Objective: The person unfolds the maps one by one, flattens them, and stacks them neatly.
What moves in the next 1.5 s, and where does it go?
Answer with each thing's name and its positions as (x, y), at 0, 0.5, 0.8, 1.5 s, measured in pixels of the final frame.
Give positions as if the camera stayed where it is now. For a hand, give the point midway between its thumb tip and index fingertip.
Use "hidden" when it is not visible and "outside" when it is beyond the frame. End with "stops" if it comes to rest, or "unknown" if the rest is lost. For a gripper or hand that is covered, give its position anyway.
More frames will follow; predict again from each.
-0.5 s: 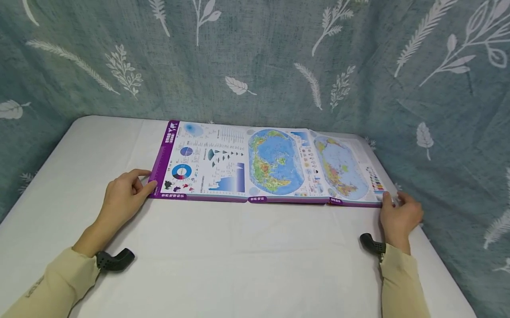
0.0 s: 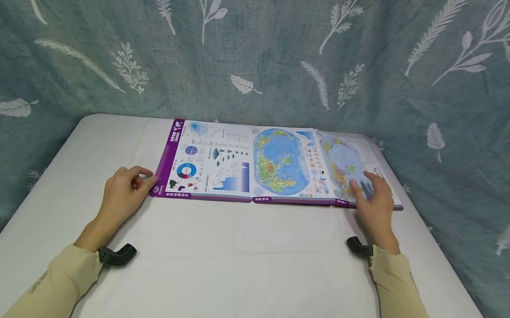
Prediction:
left hand: (163, 177) (149, 174) (138, 169) (136, 162)
right hand: (360, 178) (327, 169) (319, 170) (320, 168)

